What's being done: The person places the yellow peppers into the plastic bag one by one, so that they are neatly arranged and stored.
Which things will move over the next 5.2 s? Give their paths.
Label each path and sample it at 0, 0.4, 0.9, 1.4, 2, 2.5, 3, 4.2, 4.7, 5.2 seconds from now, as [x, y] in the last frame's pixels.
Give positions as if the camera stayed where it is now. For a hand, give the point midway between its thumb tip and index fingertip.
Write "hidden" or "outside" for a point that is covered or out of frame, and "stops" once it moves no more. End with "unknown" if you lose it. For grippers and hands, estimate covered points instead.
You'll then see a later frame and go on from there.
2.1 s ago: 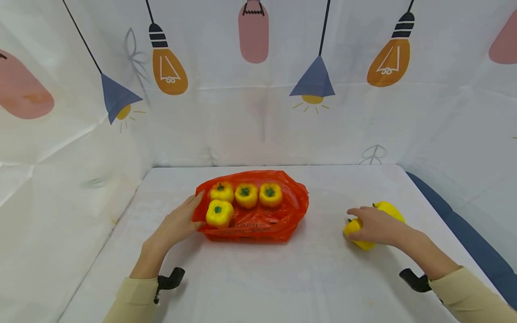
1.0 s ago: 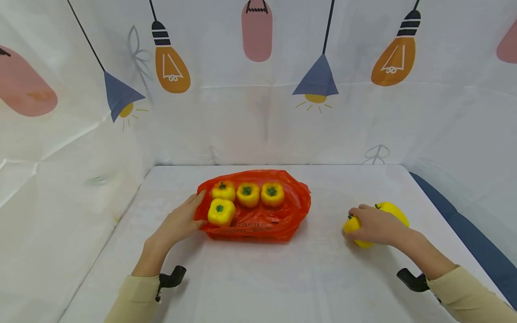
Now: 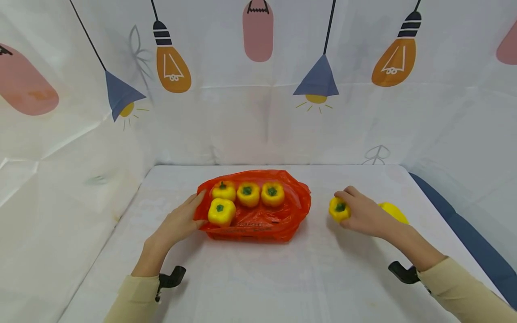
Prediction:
yellow bell pepper: [340, 209] [336, 203] [330, 198] [324, 193] [310, 183] [292, 187] [277, 195] [257, 210] [248, 213] [246, 211]
right hand: [341, 212] [335, 206] [327, 200] [321, 196] [306, 184] [288, 188] [274, 198] [252, 213] [244, 215] [242, 215]

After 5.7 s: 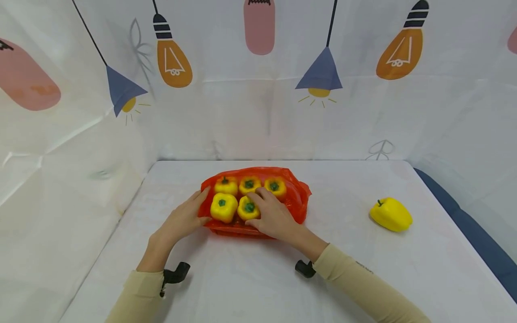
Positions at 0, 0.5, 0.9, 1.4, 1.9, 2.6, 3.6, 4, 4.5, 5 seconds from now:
right hand: [245, 211] [249, 211] [256, 207] [270, 205] [284, 203] [309, 197] [349, 193] [362, 198] [371, 207] [382, 210]

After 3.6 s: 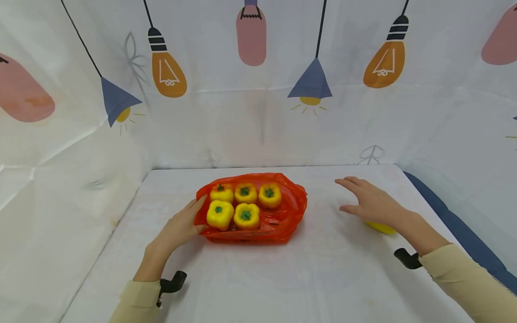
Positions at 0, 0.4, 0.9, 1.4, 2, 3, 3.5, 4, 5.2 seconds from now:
yellow bell pepper: [382, 223] [382, 223] [382, 223] [381, 219] [376, 219] [353, 212] [339, 208] [330, 209] [309, 190]
right hand: [342, 197] [354, 201] [364, 210] [374, 213] [371, 215] [352, 212] [340, 209] [332, 208] [308, 191]

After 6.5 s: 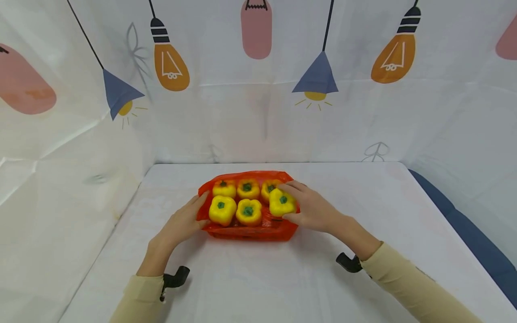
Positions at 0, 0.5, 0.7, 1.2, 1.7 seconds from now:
yellow bell pepper: [282, 203] [277, 210] stops

